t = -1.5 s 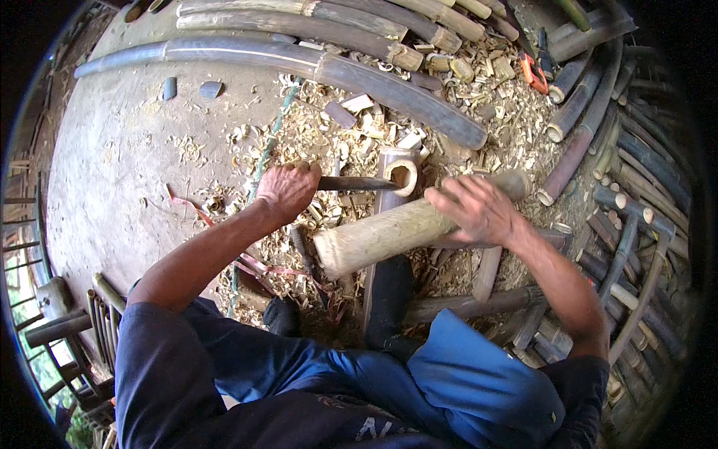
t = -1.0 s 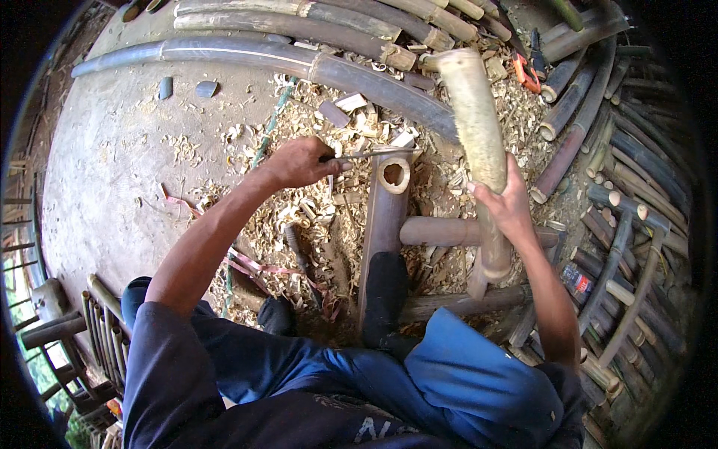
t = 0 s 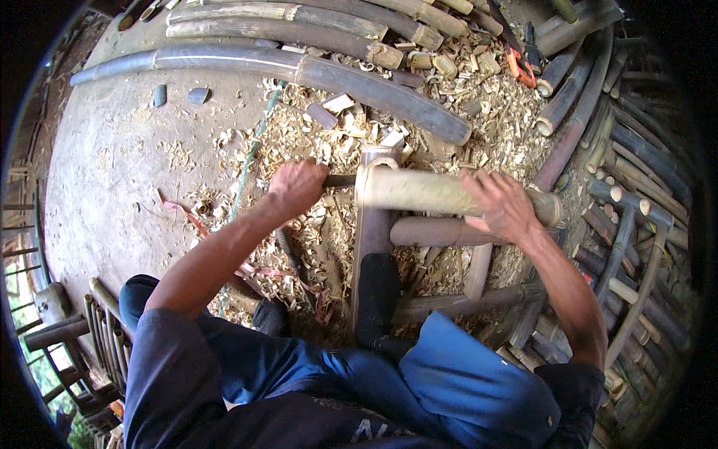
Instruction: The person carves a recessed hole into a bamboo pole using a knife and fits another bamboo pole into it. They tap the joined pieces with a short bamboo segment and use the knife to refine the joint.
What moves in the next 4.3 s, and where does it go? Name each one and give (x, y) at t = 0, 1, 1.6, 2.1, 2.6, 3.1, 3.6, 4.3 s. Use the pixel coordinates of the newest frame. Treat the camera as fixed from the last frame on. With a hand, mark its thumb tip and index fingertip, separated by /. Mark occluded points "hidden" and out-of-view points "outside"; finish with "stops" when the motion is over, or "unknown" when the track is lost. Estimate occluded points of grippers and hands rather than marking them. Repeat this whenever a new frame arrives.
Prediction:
short pale bamboo segment: (454, 194) (462, 217) (476, 199) (475, 198) (428, 187) (388, 192) (392, 174) (391, 129)
straight knife with black wrapped handle: (337, 181) (344, 161) (342, 162) (345, 189) (320, 193) (320, 187) (318, 186) (325, 159)
left hand: (317, 187)/(314, 177) (348, 169)/(322, 169) (342, 168)/(317, 170) (332, 199)/(337, 170) (306, 199)/(310, 184) (297, 189)/(298, 184) (290, 191)/(302, 170) (324, 162)/(302, 164)
right hand: (471, 214)/(464, 172) (461, 245)/(478, 207) (460, 241)/(482, 208) (469, 243)/(491, 199) (446, 229)/(458, 181) (438, 221)/(404, 185) (431, 202)/(401, 172) (434, 169)/(448, 126)

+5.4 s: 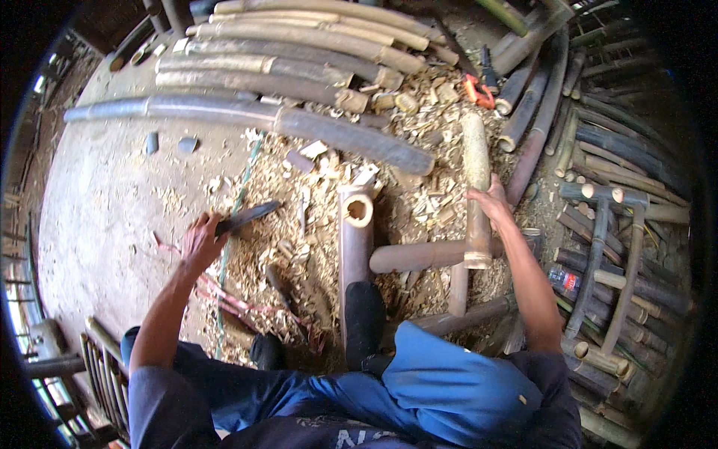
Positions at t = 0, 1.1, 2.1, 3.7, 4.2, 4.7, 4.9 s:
short pale bamboo segment: (478, 185) (474, 144) stops
curved carving knife with wrapped wooden handle: hidden hidden (476, 357) (410, 212) (406, 223) (400, 262) (403, 226)
left hand: (226, 236)/(221, 218) (410, 402)/(418, 386) outside (419, 218)/(436, 179) (423, 226)/(407, 169) (404, 266)/(423, 224) (426, 226)/(403, 172)
right hand: (466, 193)/(482, 172) (437, 361)/(438, 359) (484, 349)/(479, 347) (408, 213)/(408, 200) (415, 222)/(404, 205) (388, 262)/(384, 248) (417, 232)/(401, 215)

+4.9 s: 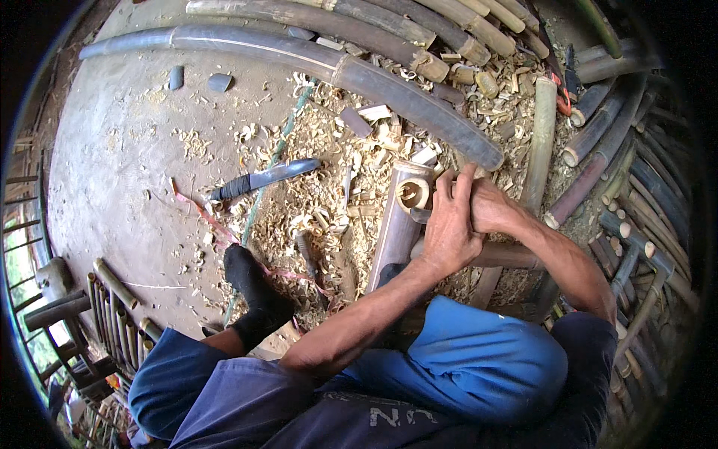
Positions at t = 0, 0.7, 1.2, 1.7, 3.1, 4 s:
curved carving knife with wrapped wooden handle: (451, 218) (460, 242) (370, 270) (364, 238) (371, 248) (531, 223)
left hand: (477, 229)/(471, 165) (466, 248)/(479, 202) (350, 303)/(339, 266) (332, 257)/(331, 240) (355, 278)/(346, 261) (491, 240)/(490, 220)
right hand: (461, 225)/(448, 200) (442, 229)/(441, 220) (398, 237)/(380, 247) (396, 221)/(381, 225) (399, 218)/(387, 225) (571, 207)/(560, 204)

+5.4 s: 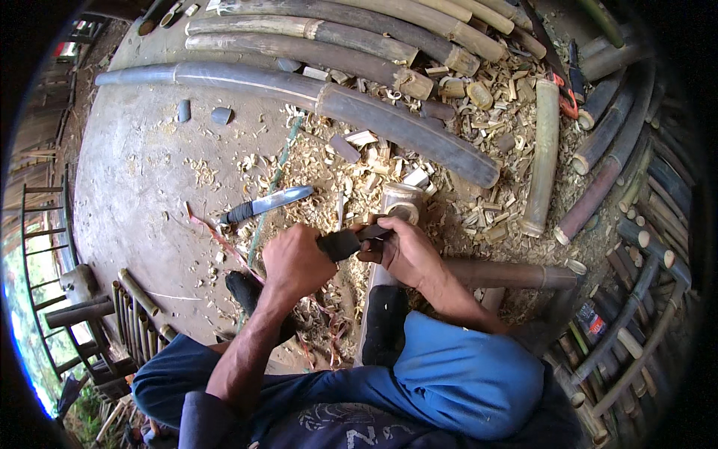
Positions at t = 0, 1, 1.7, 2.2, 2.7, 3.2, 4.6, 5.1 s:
curved carving knife with wrapped wooden handle: (348, 241) (342, 246) (345, 235) (348, 252) (348, 232) (377, 213) (452, 224) (451, 232)
left hand: (320, 258)/(314, 251) (329, 267)/(324, 249) (321, 255)/(314, 245) (335, 275)/(329, 261) (327, 247)/(319, 237) (347, 205)/(348, 203) (465, 236)/(502, 206) (455, 251)/(483, 221)
right hand: (383, 220)/(369, 219) (366, 227)/(357, 225) (376, 217)/(361, 216) (366, 229)/(357, 227) (374, 218)/(365, 215) (393, 207)/(383, 202) (461, 224)/(462, 206) (452, 217)/(456, 216)

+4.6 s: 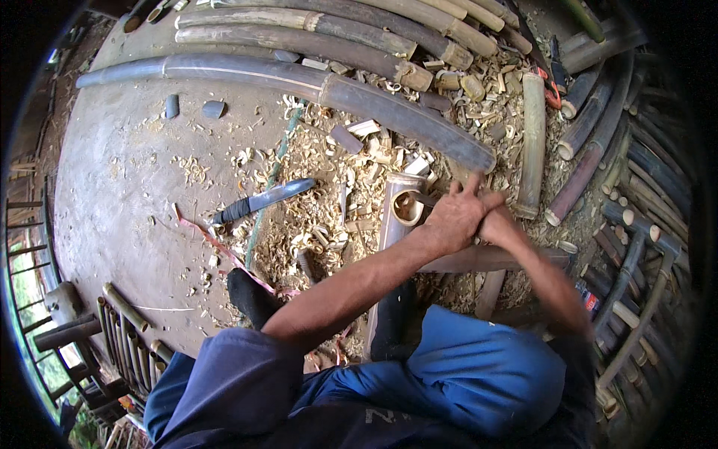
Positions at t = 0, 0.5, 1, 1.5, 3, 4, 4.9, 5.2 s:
curved carving knife with wrapped wooden handle: (454, 211) (454, 219) (449, 170) (458, 221) (454, 256) (367, 229) (375, 244) (364, 243)
left hand: (469, 221)/(504, 190) (460, 237)/(484, 207) (451, 187)/(449, 132) (474, 227)/(478, 157) (456, 261)/(470, 223) (336, 226)/(333, 226) (343, 259)/(342, 252) (335, 278)/(325, 262)
right hand: (461, 212)/(461, 194) (453, 205)/(455, 205) (442, 180)/(435, 162) (468, 217)/(464, 199) (436, 239)/(436, 221) (389, 223)/(369, 225) (398, 229)/(376, 235) (389, 227)/(372, 235)

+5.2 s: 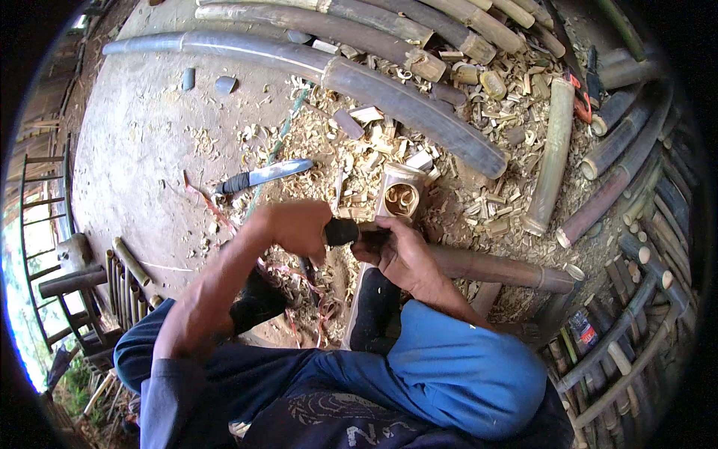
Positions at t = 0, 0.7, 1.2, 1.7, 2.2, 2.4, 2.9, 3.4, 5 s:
curved carving knife with wrapped wooden handle: (351, 231) (371, 256) (383, 245) (384, 253) (360, 256) (350, 250) (378, 223) (456, 218) (501, 114)
left hand: (316, 262)/(310, 244) (369, 284)/(354, 251) (377, 274)/(363, 240) (378, 277)/(367, 246) (351, 284)/(341, 261) (342, 276)/(332, 257) (369, 249)/(353, 214) (433, 259)/(426, 201) (475, 433)/outside
right hand: (380, 219)/(362, 225) (392, 234)/(381, 231) (413, 230)/(394, 230) (453, 214)/(419, 218) (381, 228)/(379, 227) (369, 221)/(368, 223) (409, 195)/(395, 199) (463, 207)/(460, 195) (494, 81)/(506, 77)

